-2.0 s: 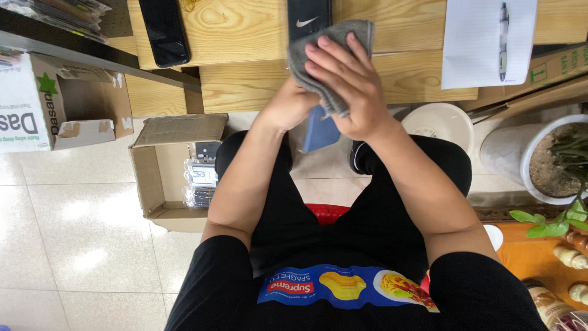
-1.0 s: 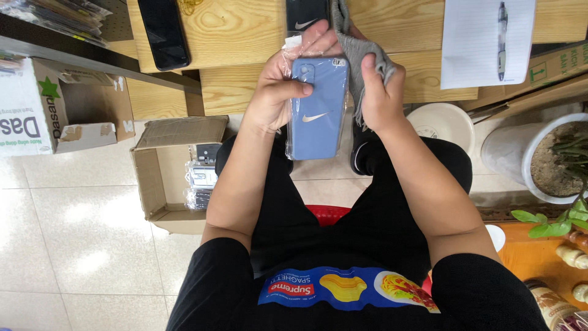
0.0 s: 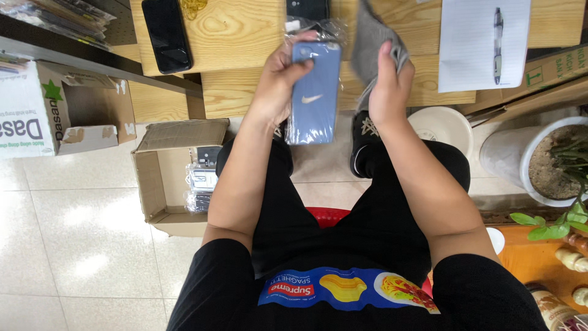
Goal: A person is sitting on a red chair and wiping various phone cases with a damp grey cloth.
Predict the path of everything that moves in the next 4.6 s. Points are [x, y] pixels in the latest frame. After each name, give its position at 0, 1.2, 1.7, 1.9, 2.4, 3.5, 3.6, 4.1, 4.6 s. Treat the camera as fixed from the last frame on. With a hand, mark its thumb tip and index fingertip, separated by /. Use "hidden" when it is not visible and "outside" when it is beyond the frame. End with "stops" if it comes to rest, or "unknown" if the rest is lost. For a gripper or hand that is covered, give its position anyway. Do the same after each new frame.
blue phone case in clear plastic sleeve: [313, 92] [291, 55] [322, 63] [328, 89] [295, 50] [301, 33] [288, 25] [301, 43] [311, 42]
grey cloth: [375, 52] [330, 67] [326, 69] [344, 50] [364, 63] [345, 81] [337, 84] [334, 70] [311, 89]
left hand: [313, 69]/[313, 53] [271, 32]/[296, 26] [299, 58]/[332, 43] [331, 73]/[343, 41] [284, 50]/[281, 36] [313, 52]/[297, 34] [302, 48]/[296, 40] [276, 38]/[313, 26] [273, 45]/[328, 46]
right hand: [384, 52]/[373, 48] [330, 108]/[322, 67] [319, 101]/[315, 59] [345, 76]/[344, 29] [384, 47]/[365, 55] [353, 63]/[347, 52] [353, 61]/[346, 62] [311, 108]/[319, 75] [293, 131]/[289, 92]

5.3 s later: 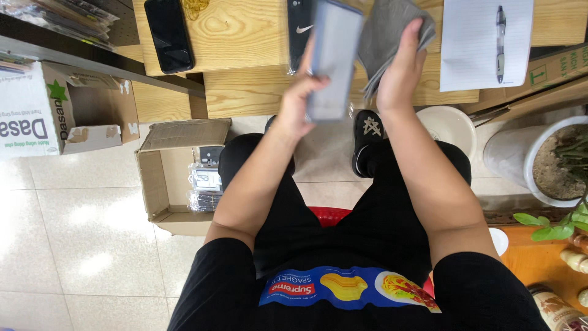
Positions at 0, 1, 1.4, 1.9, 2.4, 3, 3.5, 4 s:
blue phone case in clear plastic sleeve: [333, 61] [356, 86] [305, 43] [307, 47] [337, 64] [322, 38] [355, 85] [306, 53]
grey cloth: [390, 41] [383, 34] [385, 50] [336, 59] [392, 41] [316, 72] [381, 32] [335, 75]
left hand: [324, 89]/[317, 36] [361, 110]/[364, 60] [286, 54]/[282, 16] [282, 48]/[307, 28] [309, 59]/[319, 32] [283, 53]/[305, 23] [357, 94]/[362, 56] [295, 53]/[312, 44]
right hand: [416, 32]/[406, 26] [387, 39]/[380, 1] [394, 60]/[379, 46] [333, 89]/[336, 46] [415, 35]/[409, 28] [307, 109]/[304, 65] [384, 39]/outside [343, 107]/[333, 63]

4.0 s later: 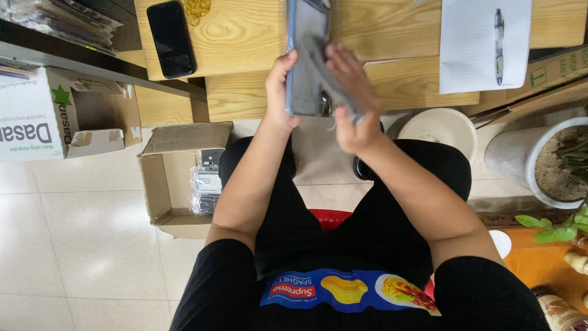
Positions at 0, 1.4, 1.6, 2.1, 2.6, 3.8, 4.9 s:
blue phone case in clear plastic sleeve: [304, 57] [319, 113] [319, 109] [319, 100] [319, 89] [319, 109] [327, 110]
grey cloth: [333, 79] [325, 68] [321, 69] [327, 66] [371, 49] [342, 54] [360, 53]
left hand: [293, 57]/[310, 49] [332, 84]/[335, 70] [328, 84]/[331, 79] [324, 94]/[324, 92] [320, 90]/[329, 42] [320, 95]/[321, 42] [329, 104]/[340, 50]
right hand: [341, 111]/[330, 67] [318, 100]/[305, 70] [322, 100]/[308, 69] [322, 92]/[314, 64] [377, 50]/[378, 42] [348, 77]/[337, 51] [372, 41]/[362, 55]

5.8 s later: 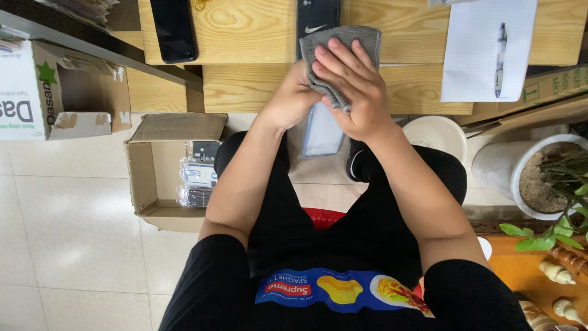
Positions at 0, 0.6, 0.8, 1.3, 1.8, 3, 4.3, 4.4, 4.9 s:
blue phone case in clear plastic sleeve: [323, 118] [322, 100] [317, 92] [331, 104] [312, 84] [315, 88] [345, 65] [334, 100] [349, 92]
grey cloth: [341, 61] [363, 57] [369, 59] [349, 53] [371, 61] [371, 57] [343, 69] [352, 60] [397, 47]
left hand: [335, 95]/[343, 77] [317, 86]/[323, 26] [310, 82]/[315, 20] [322, 100]/[340, 38] [312, 56]/[314, 35] [312, 46]/[315, 52] [324, 68]/[351, 55] [336, 78]/[357, 69] [351, 83]/[363, 58]
right hand: [324, 97]/[314, 70] [367, 60]/[357, 55] [378, 59]/[370, 46] [345, 74]/[347, 41] [392, 49]/[391, 51] [387, 50]/[388, 56] [325, 107]/[325, 62] [340, 94]/[343, 47] [420, 39]/[411, 46]

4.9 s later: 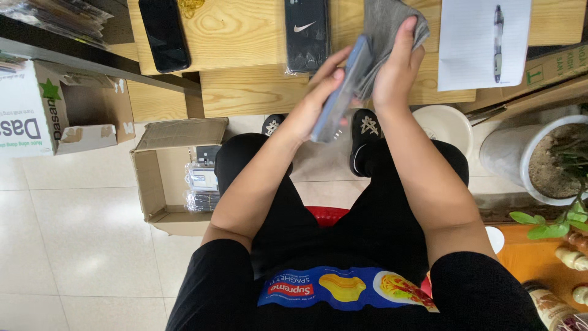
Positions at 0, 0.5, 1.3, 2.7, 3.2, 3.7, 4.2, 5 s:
blue phone case in clear plastic sleeve: [342, 88] [291, 44] [329, 89] [319, 104] [322, 110] [328, 108] [327, 106] [289, 56]
grey cloth: [390, 39] [307, 103] [361, 59] [335, 58] [338, 58] [362, 47] [349, 48] [315, 86]
left hand: [342, 79]/[354, 52] [286, 42]/[274, 15] [340, 82]/[341, 42] [330, 76]/[335, 46] [335, 84]/[342, 54] [323, 105]/[346, 53] [319, 99]/[335, 39] [267, 34]/[244, 12]
right hand: [412, 29]/[405, 36] [308, 130]/[300, 95] [373, 75]/[357, 31] [327, 98]/[318, 61] [319, 95]/[312, 58] [372, 40]/[358, 46] [349, 69]/[346, 38] [323, 112]/[316, 84]

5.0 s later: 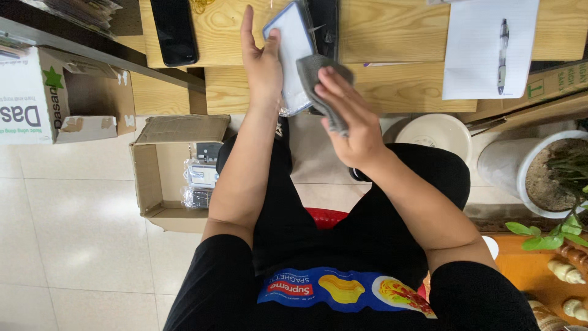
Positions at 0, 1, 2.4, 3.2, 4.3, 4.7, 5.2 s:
blue phone case in clear plastic sleeve: [296, 58] [320, 78] [298, 48] [350, 99] [337, 80] [325, 70] [332, 63]
grey cloth: [323, 88] [371, 59] [307, 95] [377, 46] [362, 47] [371, 70] [396, 45]
left hand: [276, 35]/[254, 12] [310, 60]/[306, 21] [269, 30]/[310, 22] [349, 93]/[364, 57] [329, 98]/[356, 55] [324, 59]/[304, 27] [322, 55]/[337, 40]
right hand: [330, 115]/[325, 86] [384, 55]/[379, 64] [286, 136]/[280, 104] [390, 43]/[387, 5] [375, 45]/[371, 53] [384, 48]/[382, 47] [415, 50]/[403, 14]

